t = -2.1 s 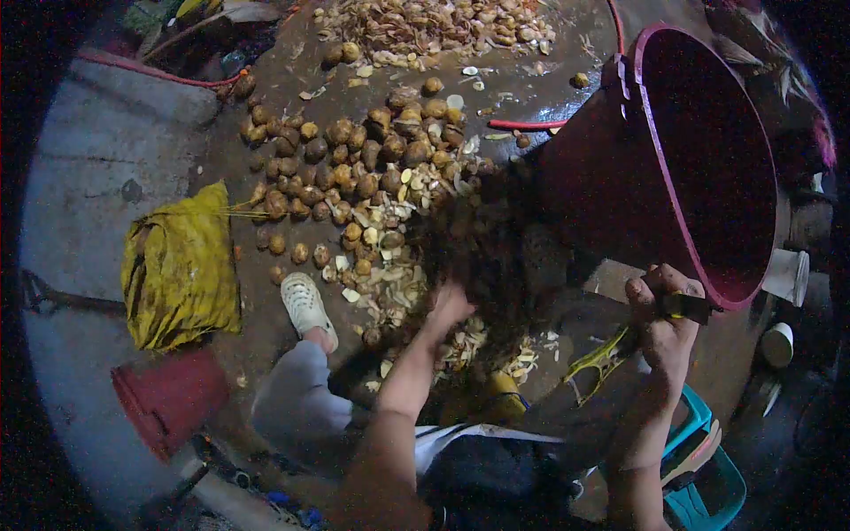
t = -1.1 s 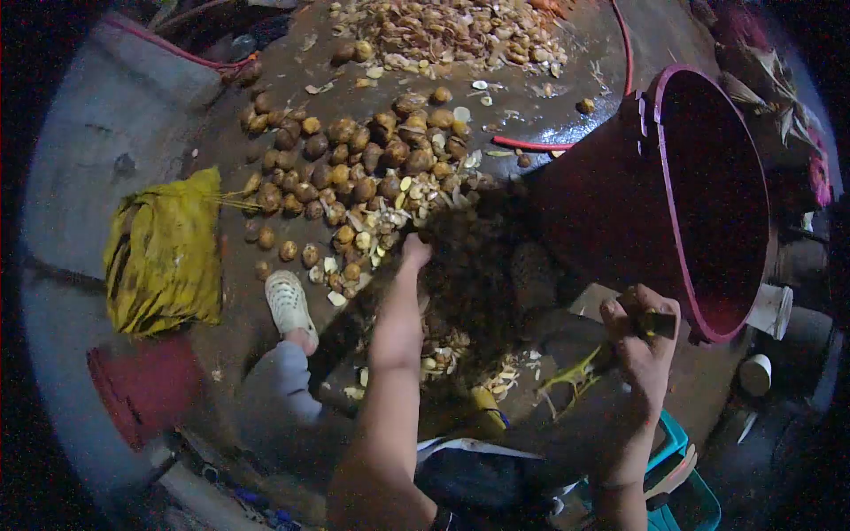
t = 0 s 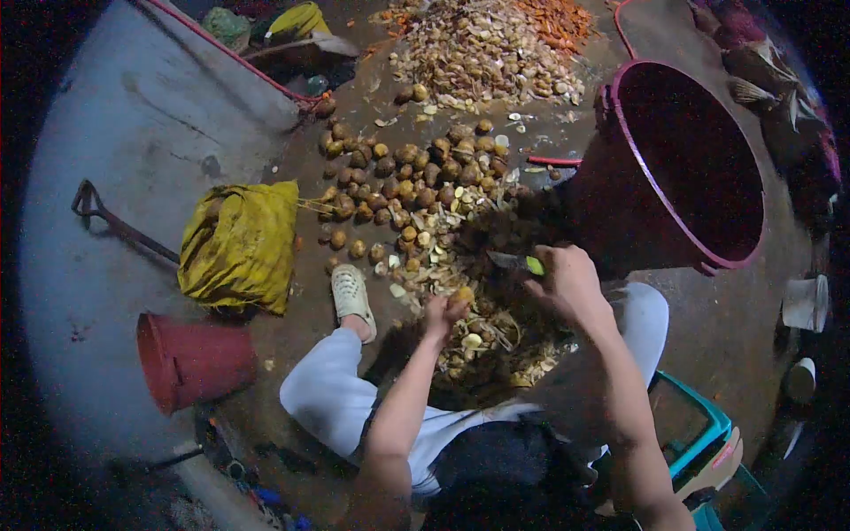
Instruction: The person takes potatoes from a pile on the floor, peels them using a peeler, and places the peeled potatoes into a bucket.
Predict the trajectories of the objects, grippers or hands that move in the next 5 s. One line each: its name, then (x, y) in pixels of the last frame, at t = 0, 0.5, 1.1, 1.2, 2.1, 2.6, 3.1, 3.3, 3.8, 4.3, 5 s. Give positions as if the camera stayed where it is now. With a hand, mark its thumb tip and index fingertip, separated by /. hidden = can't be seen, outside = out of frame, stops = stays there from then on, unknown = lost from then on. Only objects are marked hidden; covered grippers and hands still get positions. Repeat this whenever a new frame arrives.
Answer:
knife with green handle: (515, 262) (508, 259) (509, 235) (507, 231) (483, 253) (437, 289) (440, 293) (457, 278) (441, 297) (443, 285) (461, 272)
yellow peeler: hidden (507, 286) (504, 243) (499, 239) hidden hidden hidden hidden hidden hidden (468, 322)
large oval potato: (361, 155) (361, 155) (404, 137) (405, 137) (423, 143) (390, 336) (358, 381) (376, 392) (358, 352) (372, 358) (354, 371)
left hand: (464, 301)/(462, 291) (441, 256)/(437, 257) (409, 160)/(412, 140) (407, 160)/(413, 139) (442, 201)/(431, 172) (422, 326)/(403, 259) (393, 347)/(389, 285) (398, 359)/(400, 291) (387, 332)/(371, 279) (398, 332)/(387, 281) (373, 348)/(375, 282)
right hand: (528, 285)/(537, 259) (522, 263)/(525, 240) (533, 230)/(528, 217) (532, 225)/(527, 215) (520, 257)/(507, 238) (477, 286)/(470, 275) (455, 311)/(463, 298) (458, 296)/(475, 287) (439, 324)/(456, 307) (444, 305)/(461, 288) (455, 290)/(470, 280)

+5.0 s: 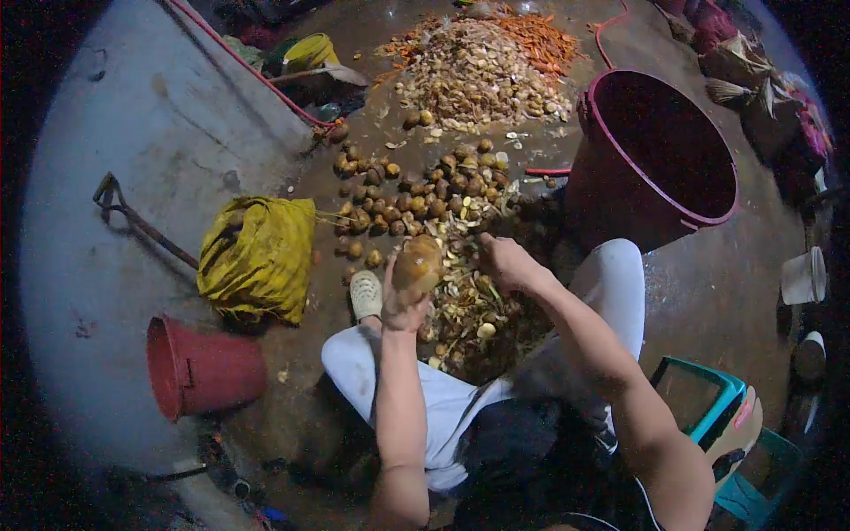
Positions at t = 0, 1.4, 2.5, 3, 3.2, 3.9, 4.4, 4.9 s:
knife with green handle: (481, 243) (447, 279) (449, 278) (462, 243) stops
large oval potato: (417, 267) (434, 267) (437, 264) (440, 266) (441, 268) (430, 263) (437, 268) (438, 271)
left hand: (416, 288)/(414, 242) (426, 302)/(420, 242) (439, 302)/(414, 251) (430, 298)/(430, 255) (434, 299)/(434, 254) (433, 295)/(427, 253) (439, 300)/(427, 248) (442, 306)/(430, 244)
right hand: (477, 258)/(488, 251) (446, 306)/(476, 282) (446, 300)/(473, 278) (453, 304)/(477, 255) (451, 306)/(482, 263) (448, 292)/(477, 265) (452, 311)/(485, 265) (454, 312)/(487, 268)

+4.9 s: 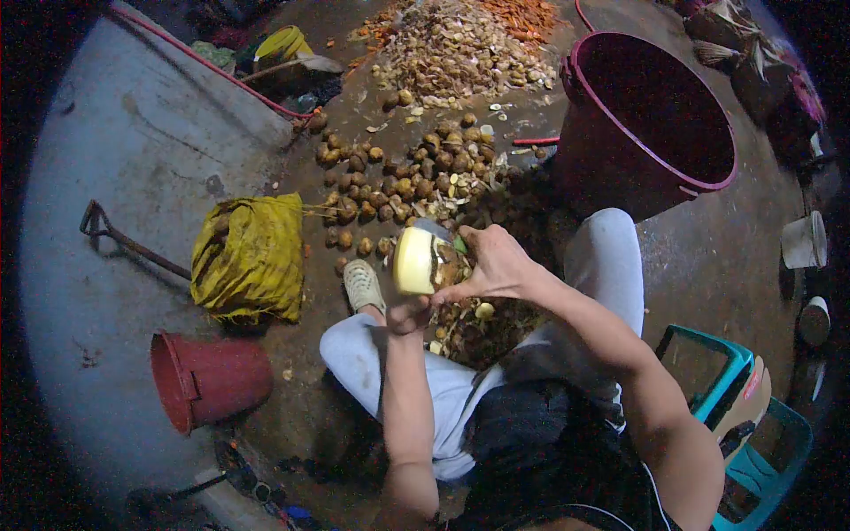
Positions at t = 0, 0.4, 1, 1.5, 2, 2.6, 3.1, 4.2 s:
knife with green handle: (442, 234) (438, 248) (440, 230) (441, 232) (443, 236) (438, 248) (439, 263) (434, 252)
left hand: (427, 299)/(410, 232) (427, 298)/(403, 229) (415, 293)/(404, 238) (418, 295)/(405, 233) (422, 298)/(403, 229) (423, 302)/(401, 229) (426, 291)/(399, 230) (423, 284)/(387, 231)

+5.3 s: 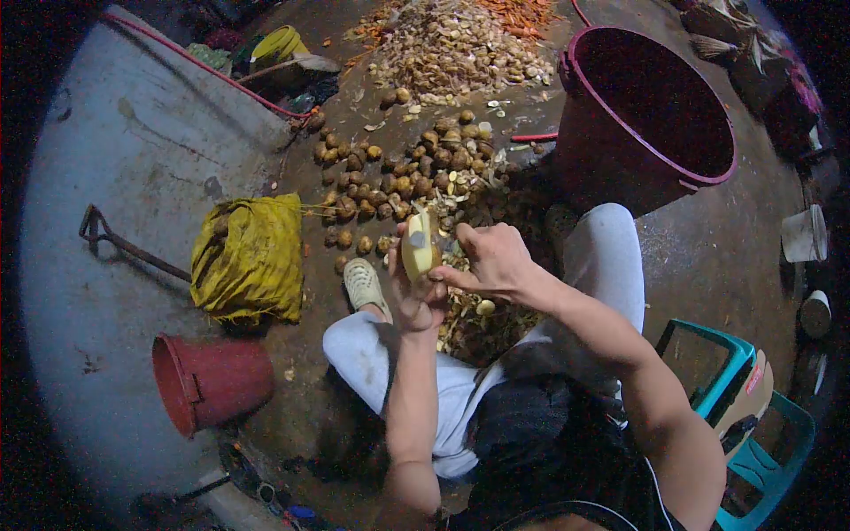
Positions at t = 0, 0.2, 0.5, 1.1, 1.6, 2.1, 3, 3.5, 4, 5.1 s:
knife with green handle: (436, 242) (435, 259) (442, 219) (439, 222) (443, 223) (434, 237) (438, 227) (438, 231) (442, 236) (430, 249)
large oval potato: (420, 248) (419, 246) (430, 256) (428, 253) (435, 263) (421, 249) (413, 259) (428, 269) (428, 276) (411, 270)
left hand: (427, 280)/(407, 234) (426, 281)/(406, 233) (424, 296)/(411, 241) (424, 291)/(413, 236) (425, 284)/(424, 237) (433, 289)/(411, 237) (413, 296)/(401, 235) (426, 312)/(421, 242) (406, 308)/(424, 247) (368, 282)/(408, 234)
right hand: (433, 281)/(472, 251) (433, 272)/(464, 251) (442, 294)/(469, 239) (441, 301)/(475, 243) (444, 305)/(474, 244) (433, 290)/(473, 250) (439, 298)/(470, 244) (449, 317)/(477, 251) (445, 322)/(477, 258) (435, 309)/(473, 251)

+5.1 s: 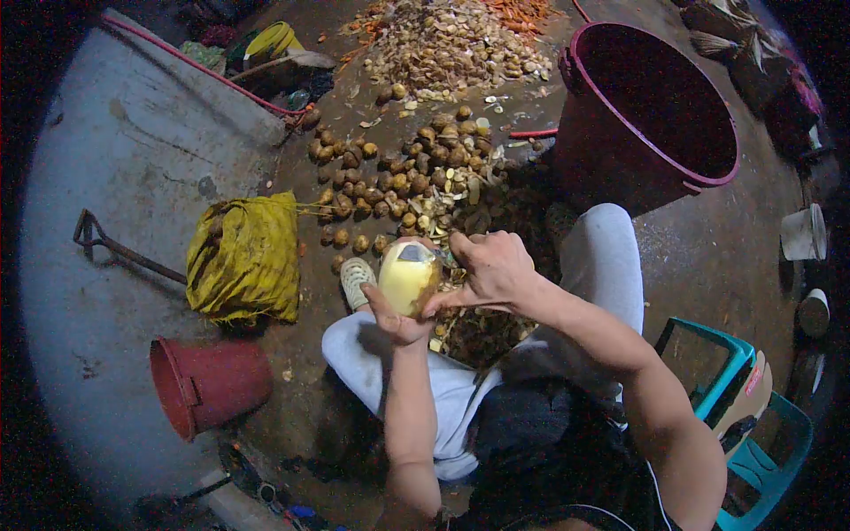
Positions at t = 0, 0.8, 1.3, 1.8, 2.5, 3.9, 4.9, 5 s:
knife with green handle: (429, 255) (414, 292) (422, 241) (423, 248) (415, 258) (462, 199) (489, 226) (481, 198)
large oval potato: (409, 277) (389, 276) (405, 276) (408, 279) (394, 275) (387, 273) (394, 266) (397, 266)
left hand: (365, 292)/(406, 239) (379, 313)/(350, 258) (361, 291)/(379, 256) (368, 290)/(390, 251) (359, 301)/(377, 248) (357, 271)/(371, 254) (374, 254)/(383, 250) (379, 253)/(386, 250)
right hand: (435, 318)/(473, 256) (419, 311)/(431, 261) (429, 320)/(463, 252) (430, 325)/(467, 258) (419, 311)/(451, 265) (465, 206)/(477, 224) (487, 240)/(483, 227) (473, 226)/(472, 208)

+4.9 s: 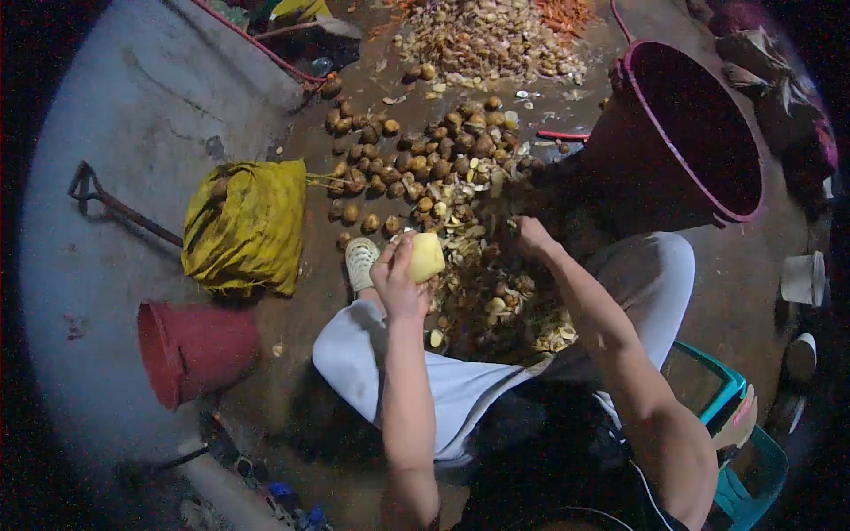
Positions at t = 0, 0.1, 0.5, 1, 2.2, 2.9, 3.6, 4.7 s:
knife with green handle: (513, 223) (514, 195) (531, 195) (539, 201) (526, 171) (511, 224) (549, 175) (548, 174)
yellow peeler: hidden (497, 225) (498, 236) (481, 269) (488, 208) (462, 258) (521, 205) (515, 201)
large oval potato: (422, 256) (427, 256) (462, 277) (460, 289) (451, 257) (442, 268) (441, 264) (455, 272)
left hand: (404, 240)/(412, 237) (409, 240)/(415, 237) (448, 254)/(454, 250) (449, 268)/(461, 261) (428, 242)/(445, 228) (423, 252)/(445, 234) (402, 267)/(458, 242) (443, 249)/(461, 243)
right hand: (509, 237)/(506, 223) (503, 222)/(503, 203) (509, 232)/(513, 187) (518, 248)/(525, 202) (506, 207)/(503, 177) (495, 236)/(498, 203) (532, 201)/(533, 165) (522, 225)/(510, 180)

